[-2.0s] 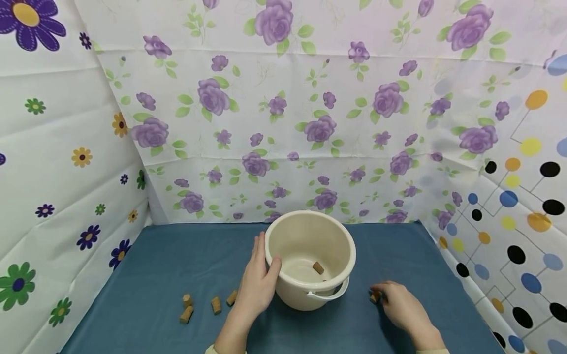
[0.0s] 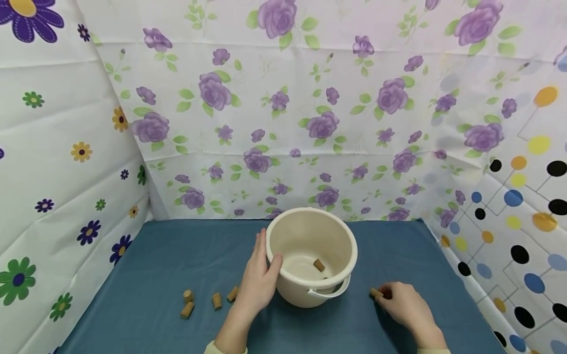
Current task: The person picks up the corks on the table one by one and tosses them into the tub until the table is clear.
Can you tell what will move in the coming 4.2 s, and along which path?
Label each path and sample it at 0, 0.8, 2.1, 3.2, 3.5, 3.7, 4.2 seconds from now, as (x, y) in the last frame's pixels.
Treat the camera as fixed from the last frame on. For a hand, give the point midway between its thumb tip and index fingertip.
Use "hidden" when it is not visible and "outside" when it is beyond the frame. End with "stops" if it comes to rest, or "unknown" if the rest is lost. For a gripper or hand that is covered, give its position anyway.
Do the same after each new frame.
brown cork: (376, 294) (382, 276) (375, 238) (313, 234) (313, 238) stops
right hand: (369, 294) (375, 274) (371, 235) (310, 234) (309, 238) stops

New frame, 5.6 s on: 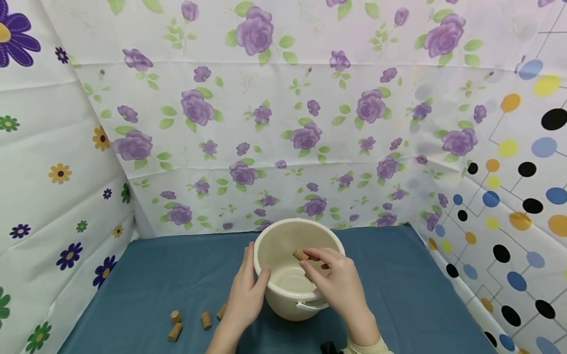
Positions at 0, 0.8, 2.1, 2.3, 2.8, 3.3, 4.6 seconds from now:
right hand: (297, 256) (303, 251) (333, 240) stops

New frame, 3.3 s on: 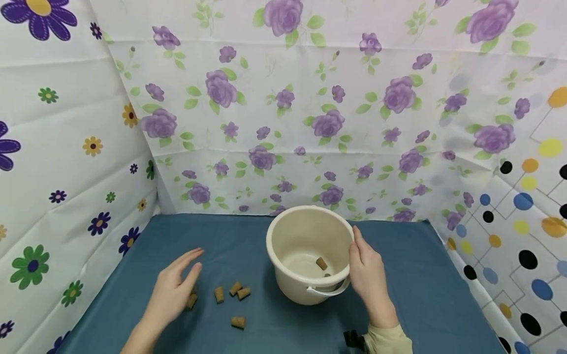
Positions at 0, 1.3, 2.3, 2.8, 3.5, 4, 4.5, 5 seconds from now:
brown cork: (191, 301) hidden (195, 304) (201, 296) (221, 276) (234, 269) (254, 261) (267, 254)
left hand: (204, 253) (193, 300) (193, 308) (201, 298) (223, 274) (237, 266) (253, 258) (266, 251)

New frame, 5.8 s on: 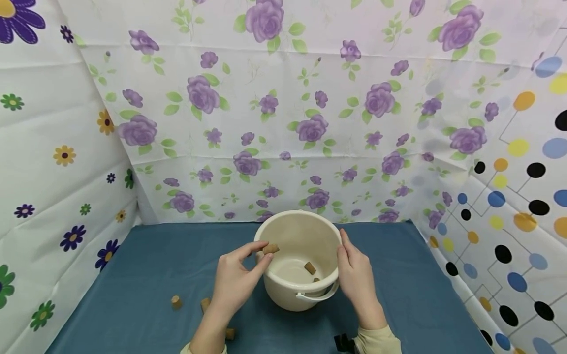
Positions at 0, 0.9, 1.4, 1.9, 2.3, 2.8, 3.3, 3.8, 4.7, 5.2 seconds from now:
brown cork: (270, 249) (282, 251) (286, 251) hidden hidden hidden hidden hidden hidden hidden
left hand: (268, 246) (279, 248) (282, 247) (282, 248) (282, 247) (282, 247) (281, 246) (284, 247) (275, 245) (259, 248)

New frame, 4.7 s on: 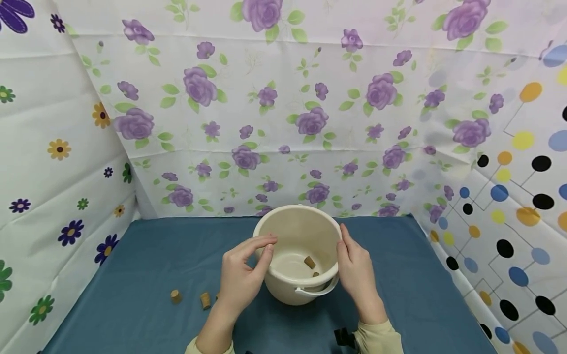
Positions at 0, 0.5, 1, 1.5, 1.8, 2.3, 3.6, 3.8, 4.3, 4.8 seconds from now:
left hand: (274, 241) (258, 244) (242, 253) (204, 273) (183, 279) (168, 280) (181, 291) stops

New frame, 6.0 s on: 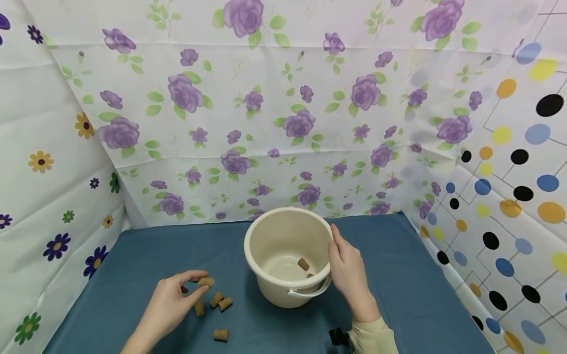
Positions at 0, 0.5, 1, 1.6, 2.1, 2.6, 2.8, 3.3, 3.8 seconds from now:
brown cork: (206, 282) (204, 269) (209, 262) (228, 253) (246, 252) (254, 249) (254, 248) (259, 250) (263, 247)
left hand: (210, 278) (208, 263) (214, 258) (231, 250) (247, 249) (255, 247) (256, 246) (260, 246) (265, 244)

